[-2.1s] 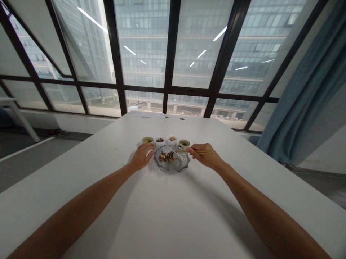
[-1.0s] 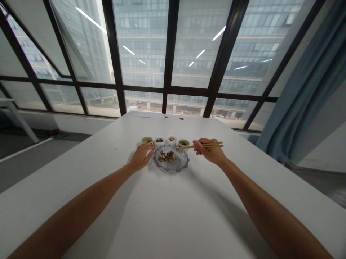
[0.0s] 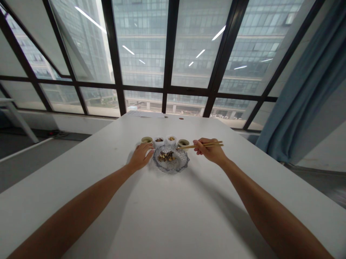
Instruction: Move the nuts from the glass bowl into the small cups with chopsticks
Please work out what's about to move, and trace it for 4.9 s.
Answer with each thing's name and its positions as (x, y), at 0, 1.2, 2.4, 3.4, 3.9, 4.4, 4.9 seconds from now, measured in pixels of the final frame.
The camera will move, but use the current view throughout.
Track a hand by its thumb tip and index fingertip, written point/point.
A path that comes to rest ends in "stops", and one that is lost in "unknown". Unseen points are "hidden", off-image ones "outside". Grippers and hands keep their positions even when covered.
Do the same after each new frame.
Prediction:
pair of wooden chopsticks: (201, 146) (212, 139) (213, 140) (187, 155) (189, 155) (199, 146) (204, 143)
left hand: (152, 150)/(154, 148) (151, 145)/(146, 140) (185, 147)/(184, 138) (147, 144)/(145, 138) stops
right hand: (192, 141)/(194, 149) (208, 132)/(205, 139) (212, 131)/(207, 141) (182, 155)/(186, 160) (182, 153)/(188, 161) (193, 139)/(192, 147) (198, 137)/(198, 146)

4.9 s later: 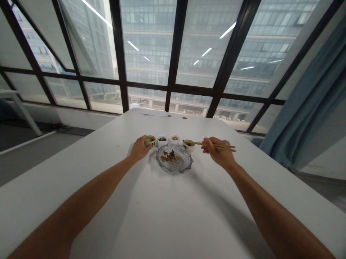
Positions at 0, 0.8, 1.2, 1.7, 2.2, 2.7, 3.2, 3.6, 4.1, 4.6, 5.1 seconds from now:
pair of wooden chopsticks: (209, 145) (211, 145) (199, 151) (203, 148) (205, 147) (208, 144) (184, 141) (184, 138) (194, 151) (199, 150) (204, 151)
right hand: (204, 138)/(203, 147) (204, 136)/(202, 145) (194, 144)/(194, 153) (200, 139)/(197, 148) (203, 136)/(199, 145) (210, 131)/(203, 142) (186, 131)/(181, 141) (180, 131)/(180, 139) (187, 145)/(190, 153) (196, 142)/(196, 149) (202, 143)/(201, 150)

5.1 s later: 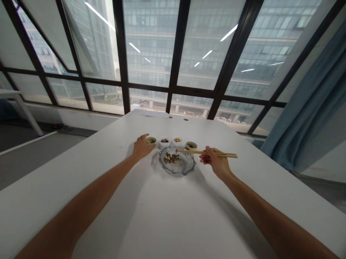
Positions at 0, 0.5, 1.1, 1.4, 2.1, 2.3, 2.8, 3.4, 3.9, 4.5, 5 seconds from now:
pair of wooden chopsticks: (207, 153) (214, 159) (193, 141) (197, 150) (192, 157) (192, 157) (193, 155) (200, 151) (211, 144) (214, 145) (204, 150)
left hand: (154, 145)/(149, 135) (165, 145)/(164, 135) (165, 146)/(164, 136) (159, 147)/(159, 138) (153, 148)/(152, 138) stops
right hand: (206, 145)/(204, 152) (205, 152)/(202, 158) (190, 134)/(188, 141) (192, 143)/(191, 151) (184, 154)/(185, 160) (185, 154)/(186, 160) (189, 148)/(189, 156) (197, 145)/(194, 151) (213, 135)/(208, 143) (210, 136)/(209, 146) (198, 142)/(197, 151)

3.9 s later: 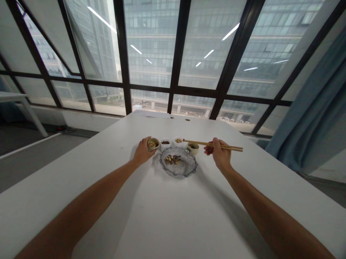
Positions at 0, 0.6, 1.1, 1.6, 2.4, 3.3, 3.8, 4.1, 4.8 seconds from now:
pair of wooden chopsticks: (213, 145) (216, 145) (205, 150) (199, 153) (203, 151) (226, 141) (228, 143) (220, 146) (201, 154)
left hand: (154, 150)/(151, 138) (154, 149)/(151, 138) (154, 149)/(150, 138) (155, 149)/(150, 139) (155, 149)/(151, 139) (187, 150)/(186, 138) (193, 155)/(196, 140) (193, 153)/(194, 140) (159, 143)/(159, 140)
right hand: (214, 135)/(210, 144) (212, 137)/(211, 146) (199, 142)/(199, 152) (193, 148)/(196, 159) (198, 144)/(198, 153) (226, 130)/(220, 140) (227, 133)/(221, 143) (212, 141)/(214, 150) (196, 148)/(198, 157)

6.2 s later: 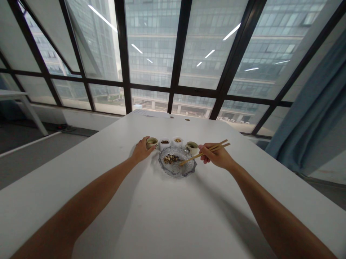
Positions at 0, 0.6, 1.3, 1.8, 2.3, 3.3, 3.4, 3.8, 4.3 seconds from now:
pair of wooden chopsticks: (205, 153) (213, 145) (196, 143) (187, 139) (191, 153) (194, 153) (193, 154) (190, 155) (189, 155)
right hand: (198, 146)/(200, 155) (207, 136)/(205, 146) (195, 133)/(192, 143) (185, 131)/(184, 141) (185, 148)/(187, 157) (189, 147)/(190, 156) (186, 149)/(188, 158) (186, 152)/(190, 161) (184, 152)/(190, 161)

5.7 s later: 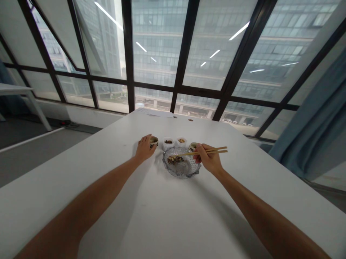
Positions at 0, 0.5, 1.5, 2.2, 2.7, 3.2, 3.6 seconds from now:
pair of wooden chopsticks: (200, 153) (194, 154) (202, 144) (197, 156) (203, 151) (210, 148) (217, 148)
left hand: (154, 145)/(154, 137) (155, 144)/(154, 137) (157, 149)/(157, 138) (157, 147)/(154, 137) (157, 146)/(153, 136) (165, 145)/(166, 134) (168, 146)/(171, 135)
right hand: (197, 143)/(194, 153) (191, 148)/(190, 156) (204, 134)/(197, 143) (193, 146)/(193, 156) (203, 141)/(199, 151) (213, 138)/(208, 147) (224, 136)/(217, 147)

